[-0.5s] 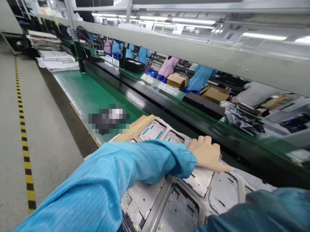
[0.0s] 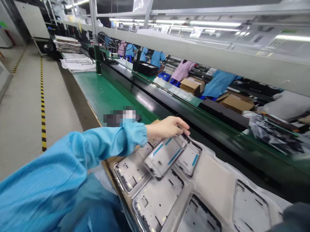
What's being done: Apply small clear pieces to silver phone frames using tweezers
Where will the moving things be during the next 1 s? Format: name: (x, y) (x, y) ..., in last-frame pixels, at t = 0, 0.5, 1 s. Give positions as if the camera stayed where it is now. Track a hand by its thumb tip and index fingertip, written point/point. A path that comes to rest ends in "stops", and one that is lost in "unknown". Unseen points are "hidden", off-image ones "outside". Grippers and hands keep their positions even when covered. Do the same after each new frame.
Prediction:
silver phone frame with blue strips: (166, 155) (146, 163) (146, 163)
left hand: (184, 134)/(190, 131) (135, 120)/(138, 122) (121, 119)/(119, 117)

